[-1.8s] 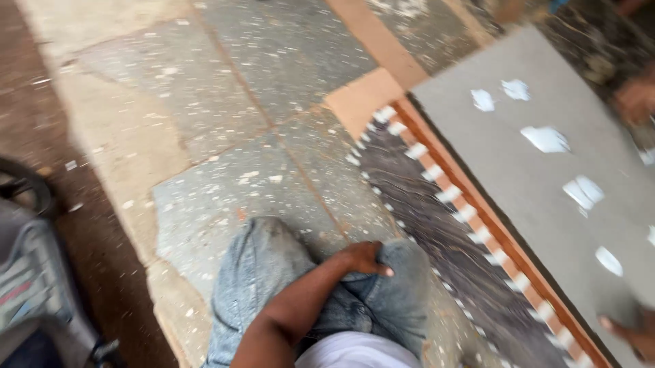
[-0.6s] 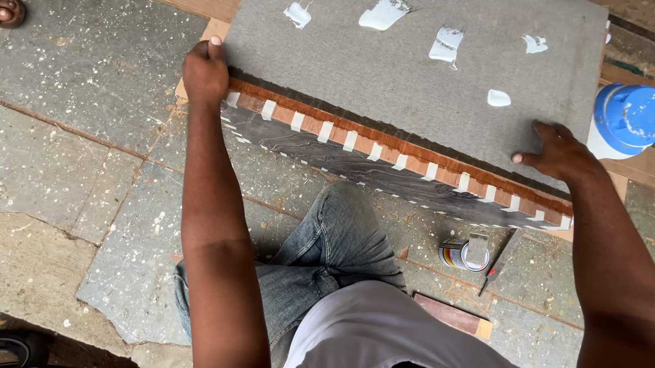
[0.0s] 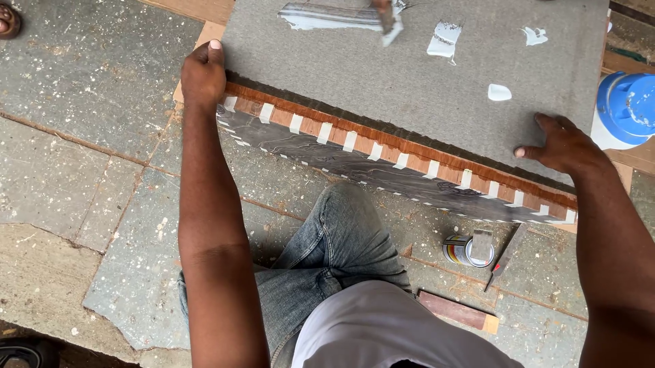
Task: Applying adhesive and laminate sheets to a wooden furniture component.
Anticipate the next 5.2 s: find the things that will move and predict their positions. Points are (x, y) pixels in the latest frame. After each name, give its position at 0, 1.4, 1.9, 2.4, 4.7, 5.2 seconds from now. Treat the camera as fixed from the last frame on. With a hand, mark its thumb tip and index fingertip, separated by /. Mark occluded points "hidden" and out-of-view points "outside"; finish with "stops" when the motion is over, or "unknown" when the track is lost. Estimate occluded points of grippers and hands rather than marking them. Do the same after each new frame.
left hand: (217, 41)/(217, 46) (187, 23)/(203, 35) unknown
right hand: (515, 155)/(542, 117) (514, 153)/(543, 117) (514, 150)/(539, 114) (513, 144)/(537, 109) (523, 148)/(553, 111) (524, 147)/(553, 110)

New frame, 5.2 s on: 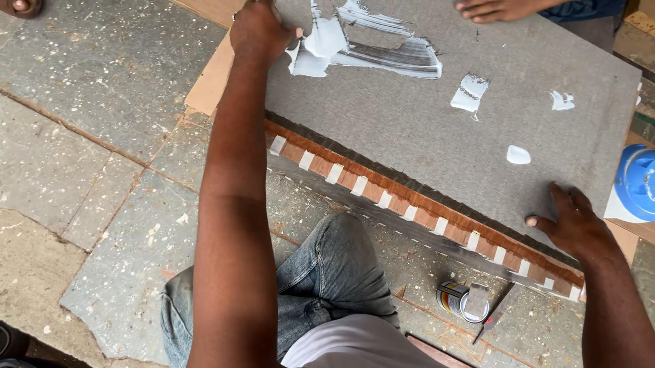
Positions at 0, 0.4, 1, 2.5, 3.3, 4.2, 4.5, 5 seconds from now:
left hand: (297, 35)/(272, 19) (285, 31)/(264, 7) (186, 30)/(178, 16) (293, 244)/(282, 237) stops
right hand: (527, 221)/(560, 188) (524, 219)/(555, 187) (527, 215)/(558, 183) (535, 207)/(567, 173) (538, 207)/(572, 173) stops

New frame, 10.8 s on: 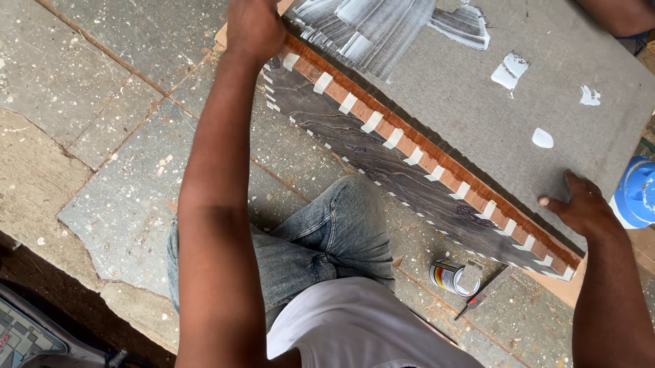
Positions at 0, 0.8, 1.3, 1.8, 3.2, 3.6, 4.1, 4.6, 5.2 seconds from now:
left hand: (270, 15)/(275, 5) (226, 13)/outside (298, 173)/(290, 156) (302, 179)/(293, 162) (303, 181)/(294, 163) (302, 180)/(293, 163) (265, 107)/(271, 99) (286, 55)/(283, 13) (293, 54)/(294, 12)
right hand: (539, 199)/(574, 174) (535, 199)/(569, 175) (536, 197)/(570, 173) (538, 197)/(572, 173) (539, 200)/(572, 176) (537, 199)/(570, 175) (534, 200)/(566, 177) (526, 204)/(560, 180) (525, 205)/(558, 180)

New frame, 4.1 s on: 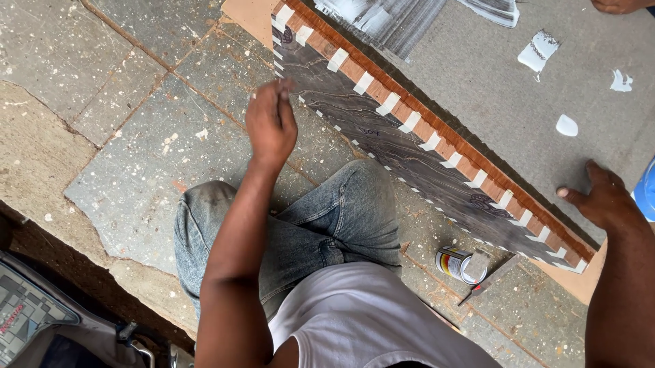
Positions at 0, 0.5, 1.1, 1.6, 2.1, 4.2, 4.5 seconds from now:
left hand: (280, 93)/(287, 84) (303, 36)/outside (311, 34)/outside (320, 29)/outside outside unknown
right hand: (559, 192)/(597, 168) (551, 196)/(589, 171) (549, 196)/(587, 171) (547, 197)/(586, 171) (544, 197)/(582, 173) stops

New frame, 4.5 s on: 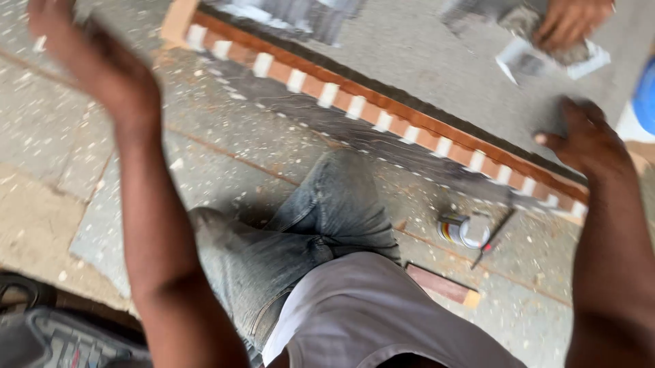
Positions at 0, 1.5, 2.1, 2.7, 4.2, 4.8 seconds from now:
left hand: (95, 42)/(84, 13) (260, 144)/(258, 138) (189, 166)/(180, 167) (195, 170)/(184, 164) (196, 165)/(191, 166) (197, 165)/(192, 166)

